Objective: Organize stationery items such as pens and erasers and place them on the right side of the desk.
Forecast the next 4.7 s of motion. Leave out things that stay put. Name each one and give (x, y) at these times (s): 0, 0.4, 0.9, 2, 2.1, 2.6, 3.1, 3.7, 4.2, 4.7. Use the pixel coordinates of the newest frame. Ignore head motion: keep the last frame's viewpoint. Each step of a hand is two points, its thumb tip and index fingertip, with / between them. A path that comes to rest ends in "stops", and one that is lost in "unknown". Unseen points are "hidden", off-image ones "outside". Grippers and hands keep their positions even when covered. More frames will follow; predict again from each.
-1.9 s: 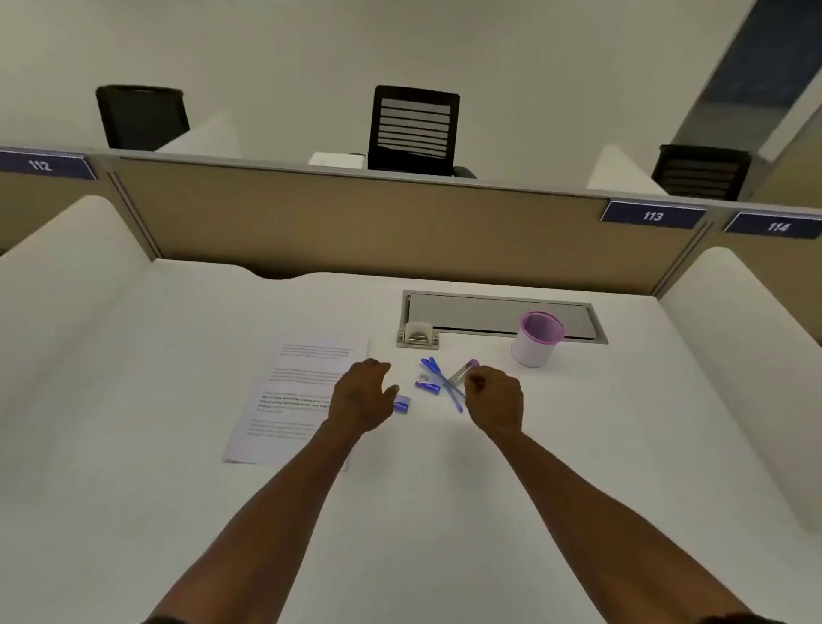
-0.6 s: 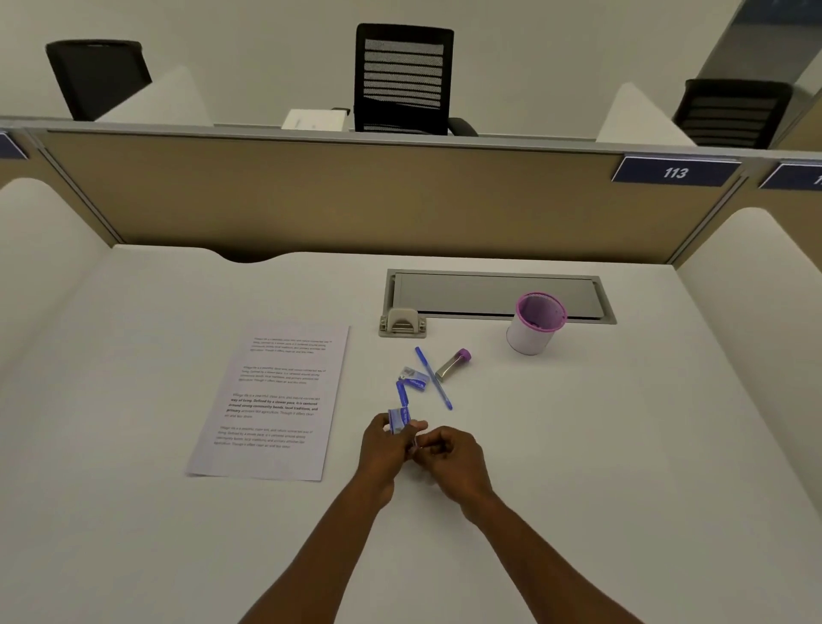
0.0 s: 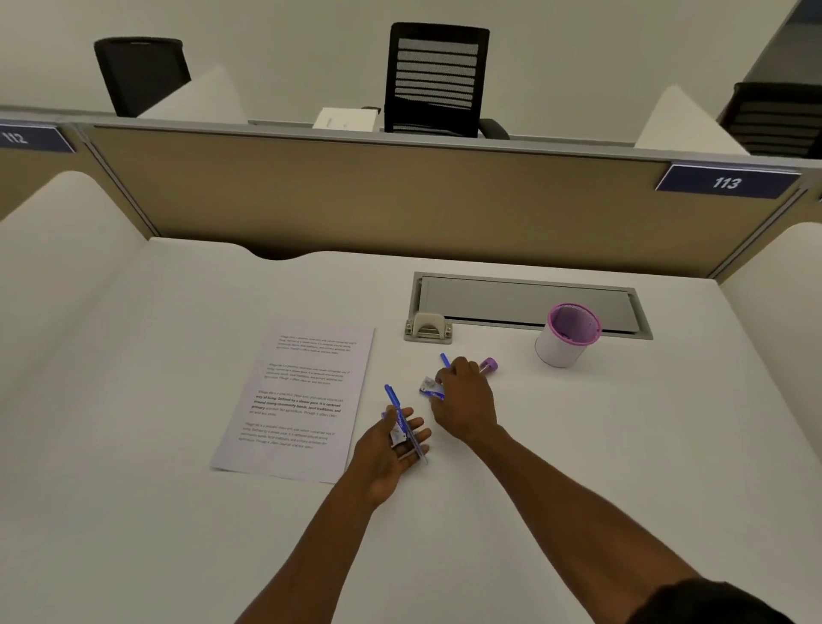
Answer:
blue ballpoint pen: (403, 421) (446, 417) (568, 405) (611, 380) stops
blue ballpoint pen: (444, 360) (444, 360) (444, 360) (444, 360) (444, 360) (444, 360) (444, 360) (444, 360) (444, 360) (456, 392)
blue and white eraser: (398, 435) (435, 428) (562, 418) (631, 370) (632, 370) (630, 368) (628, 363) stops
blue and white eraser: (432, 387) (459, 423) (588, 424) (653, 368) (659, 370) (644, 368) (645, 363) stops
left hand: (393, 410)/(414, 416) (436, 412)/(453, 421) (565, 411)/(570, 419) (620, 372)/(607, 363) (618, 372)/(605, 361) (617, 375)/(612, 358) (621, 375)/(611, 355) (628, 381)/(607, 356) (468, 421)/(473, 407) (436, 387)/(429, 379)
right hand: (431, 396)/(439, 377) (446, 426)/(456, 415) (577, 425)/(571, 417) (644, 361)/(647, 370) (653, 361)/(653, 372) (647, 370)/(650, 374) (633, 376)/(644, 364) (646, 370)/(668, 360) (498, 413)/(504, 405) (475, 414)/(481, 420)

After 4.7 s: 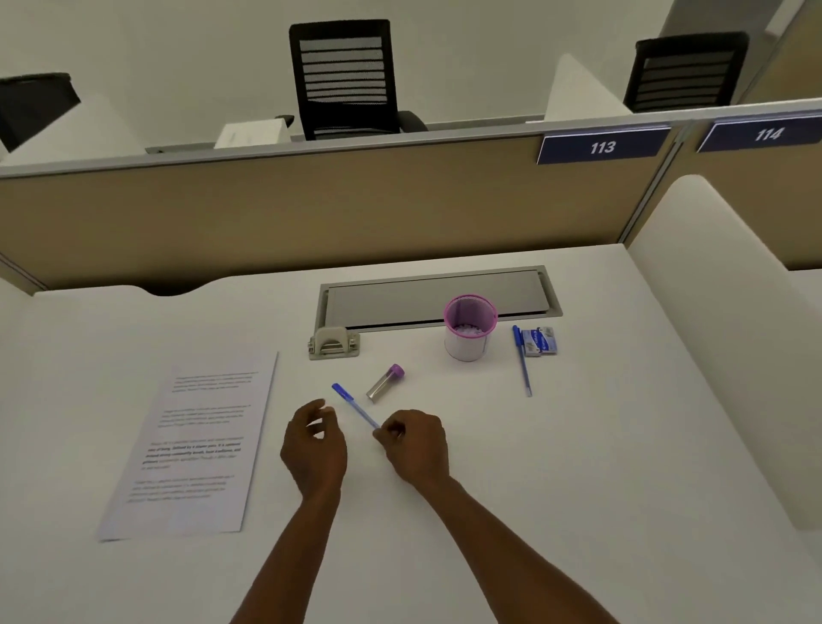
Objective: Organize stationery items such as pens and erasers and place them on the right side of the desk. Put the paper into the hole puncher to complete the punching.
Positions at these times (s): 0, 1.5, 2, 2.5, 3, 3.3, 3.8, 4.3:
blue ballpoint pen: (358, 408) (557, 344) stops
small clear tube with purple cap: (385, 382) (396, 380) (499, 398) (567, 359) (551, 358) stops
left hand: (327, 409)/(320, 401) (405, 385)/(396, 374) (499, 411)/(498, 393) (454, 420)/(421, 387) (437, 425)/(411, 391) (437, 426)/(411, 392) (387, 457)/(358, 419) (281, 501)/(244, 463)
right hand: (376, 429)/(385, 433) (565, 352)/(566, 358) (492, 404)/(495, 386) (557, 366)/(570, 351) (542, 368)/(567, 348) (546, 406)/(559, 394) (443, 447)/(456, 411) (340, 472)/(368, 407)

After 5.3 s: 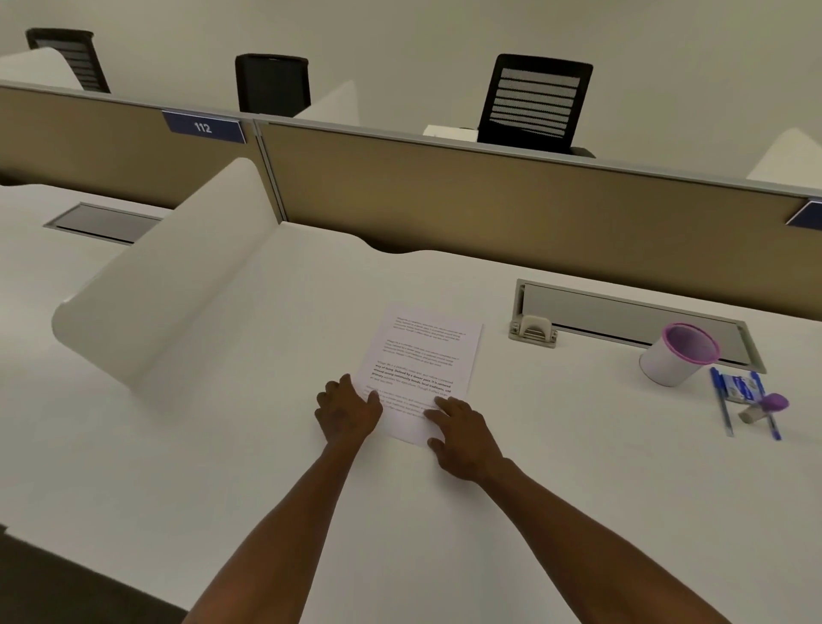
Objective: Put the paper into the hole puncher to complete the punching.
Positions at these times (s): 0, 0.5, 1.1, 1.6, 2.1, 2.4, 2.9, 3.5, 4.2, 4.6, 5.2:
printed white paper sheets: (417, 376) (419, 371) (413, 378) (457, 422) (497, 424) (508, 417) (531, 386) (537, 383) (536, 380) stops
left hand: (375, 393)/(347, 382) (371, 385)/(365, 377) (357, 395)/(353, 381) (392, 405)/(398, 397) (427, 394)/(426, 389) (428, 394)/(438, 376) (451, 357)/(452, 339) (459, 353)/(459, 338) (458, 350)/(458, 336) (459, 346)/(459, 330) (457, 335)/(467, 327)
right hand: (430, 439)/(428, 407) (431, 440)/(428, 408) (449, 338)/(459, 322) (502, 373)/(511, 372) (566, 414)/(562, 416) (583, 408)/(577, 425) (608, 396)/(597, 394) (613, 390)/(603, 384) (613, 381)/(605, 374) (610, 371)/(611, 361) (607, 368)/(609, 357)

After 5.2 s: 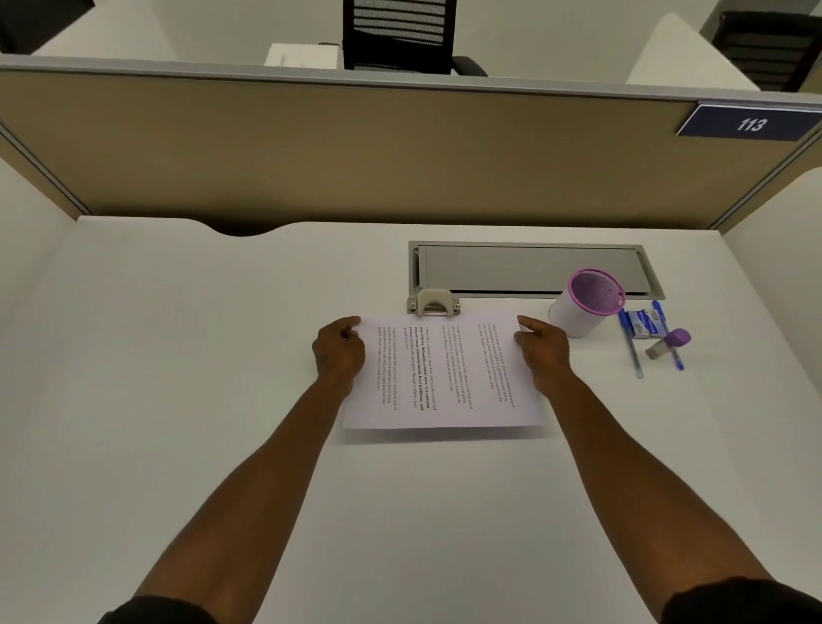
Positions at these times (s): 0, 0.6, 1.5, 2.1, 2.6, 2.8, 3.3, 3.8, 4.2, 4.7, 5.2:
left hand: (345, 335)/(356, 320) (347, 318)/(351, 305) (350, 305)/(351, 292) (398, 339)/(381, 305) (412, 365)/(383, 323) (412, 366)/(383, 324) (412, 365)/(383, 325) (413, 365)/(384, 324) (412, 365)/(382, 323) (413, 360)/(383, 316) (401, 322)/(396, 301)
right hand: (517, 334)/(518, 319) (519, 323)/(520, 315) (522, 311)/(518, 299) (471, 335)/(480, 307) (421, 332)/(430, 293) (418, 331)/(430, 292) (417, 331)/(428, 293) (421, 335)/(427, 292) (469, 323)/(491, 292) (452, 334)/(472, 298) (454, 333)/(470, 301)

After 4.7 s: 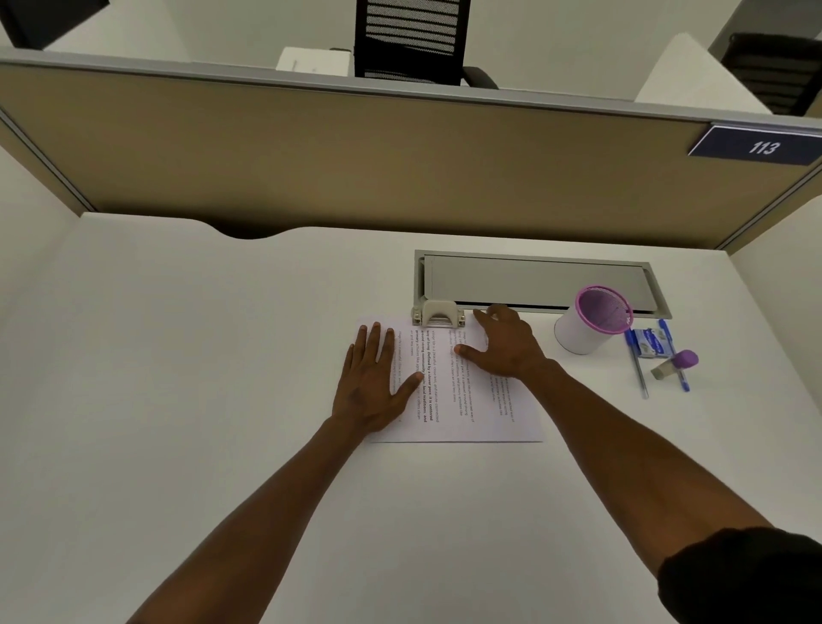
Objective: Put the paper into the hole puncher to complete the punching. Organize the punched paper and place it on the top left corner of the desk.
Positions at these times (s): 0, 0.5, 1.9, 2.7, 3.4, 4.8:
printed white paper sheets: (446, 376) (446, 373) (446, 378) (436, 401) (394, 420) (389, 450)
left hand: (416, 373)/(386, 326) (405, 333)/(400, 311) (420, 323)/(412, 311) (418, 329)/(404, 308) (381, 351)/(385, 352) (309, 399)/(326, 401)
right hand: (456, 347)/(477, 311) (458, 346)/(475, 314) (464, 323)/(472, 319) (464, 345)/(470, 339) (427, 349)/(429, 343) (460, 413)/(451, 397)

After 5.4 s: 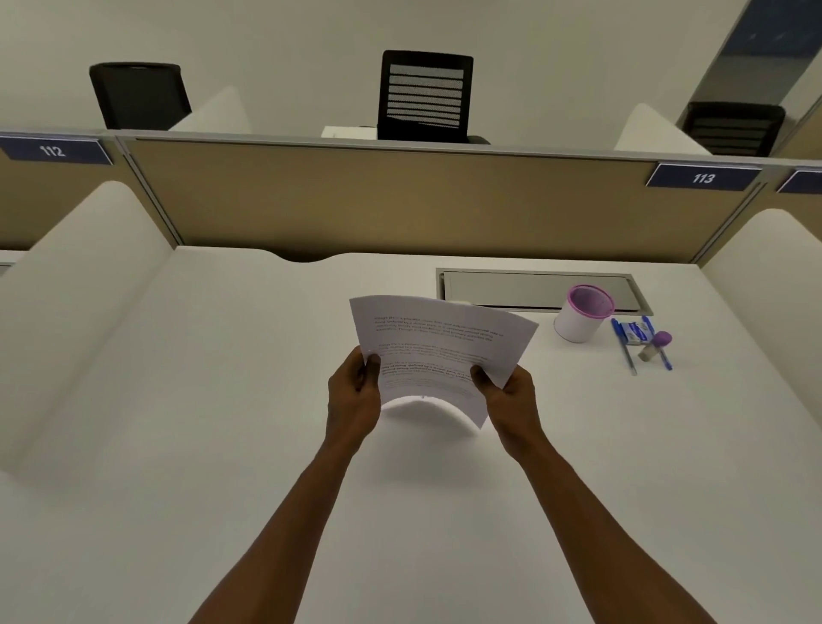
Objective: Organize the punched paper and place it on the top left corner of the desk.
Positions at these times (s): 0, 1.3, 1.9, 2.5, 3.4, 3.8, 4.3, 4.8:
printed white paper sheets: (435, 354) (438, 345) (438, 373) (397, 260) (349, 331) (359, 336) (361, 336) (362, 325)
left hand: (374, 353)/(388, 348) (368, 356)/(385, 350) (375, 390)/(390, 380) (331, 281)/(341, 271) (299, 315)/(301, 313) (316, 322)/(316, 322) (316, 325)/(308, 320) (311, 327)/(311, 310)
right hand: (473, 367)/(471, 351) (476, 368)/(473, 354) (474, 395)/(470, 381) (452, 289)/(448, 280) (386, 333)/(394, 328) (406, 341)/(396, 338) (407, 335)/(416, 326) (406, 335)/(404, 324)

